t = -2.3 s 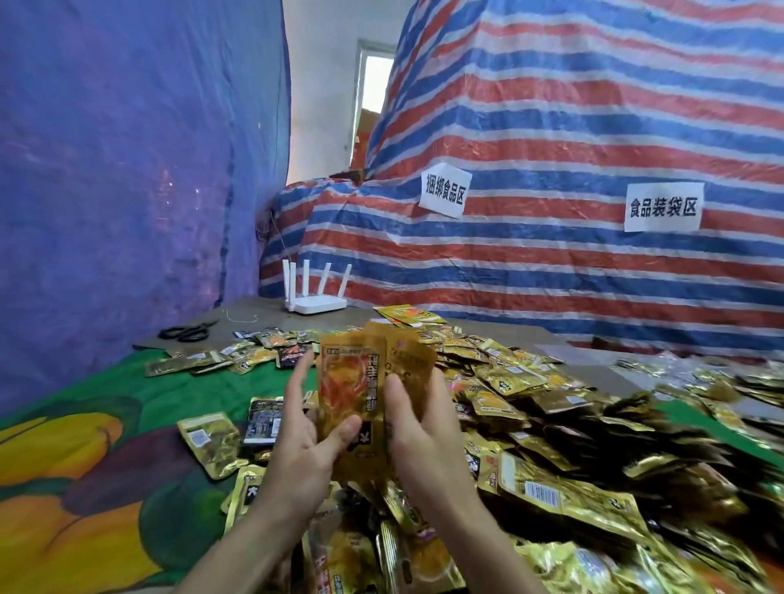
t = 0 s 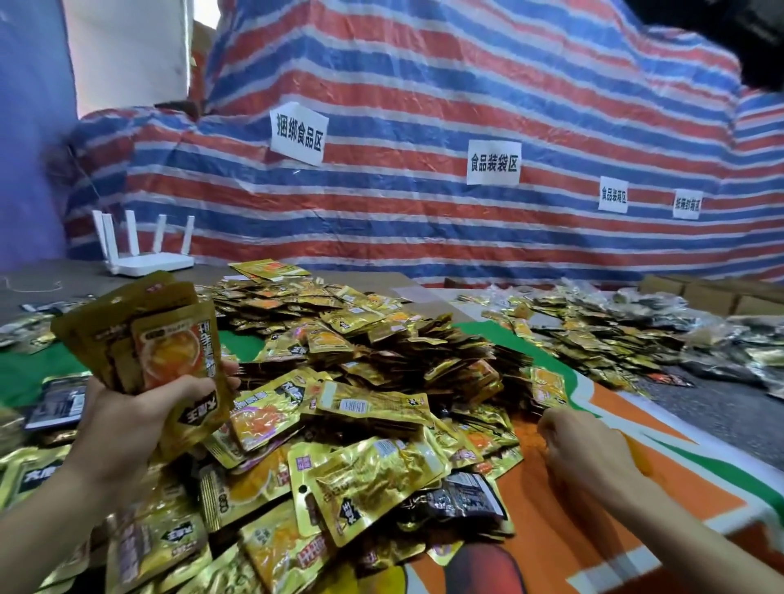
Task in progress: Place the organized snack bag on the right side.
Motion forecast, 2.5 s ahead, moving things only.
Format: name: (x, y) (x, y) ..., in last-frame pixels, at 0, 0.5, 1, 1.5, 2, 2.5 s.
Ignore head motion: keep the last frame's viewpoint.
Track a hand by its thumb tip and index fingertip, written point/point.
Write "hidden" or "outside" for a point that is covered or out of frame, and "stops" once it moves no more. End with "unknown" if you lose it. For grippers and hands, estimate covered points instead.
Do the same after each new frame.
stack of gold snack packets: hidden hidden (167, 395) (159, 400) (139, 400) (179, 423)
thin yellow rubber band: hidden hidden (445, 384) (218, 371) (227, 378) (240, 361)
right hand: (550, 427)/(542, 431) (568, 433)/(553, 427) (450, 382)/(445, 374) (225, 359)/(228, 354) (244, 379)/(231, 381) (281, 364)/(247, 329)

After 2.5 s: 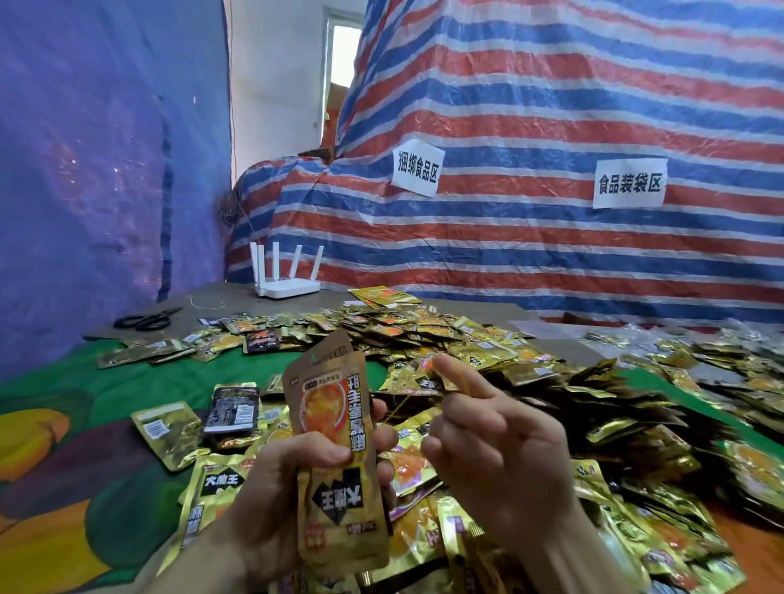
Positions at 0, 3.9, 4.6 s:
stack of gold snack packets: (337, 456) (396, 438) (476, 433)
left hand: (351, 440)/(389, 402) (407, 483)/(377, 410) (380, 437)/(385, 454)
right hand: (461, 413)/(420, 366) (381, 412)/(394, 389) (504, 443)/(481, 399)

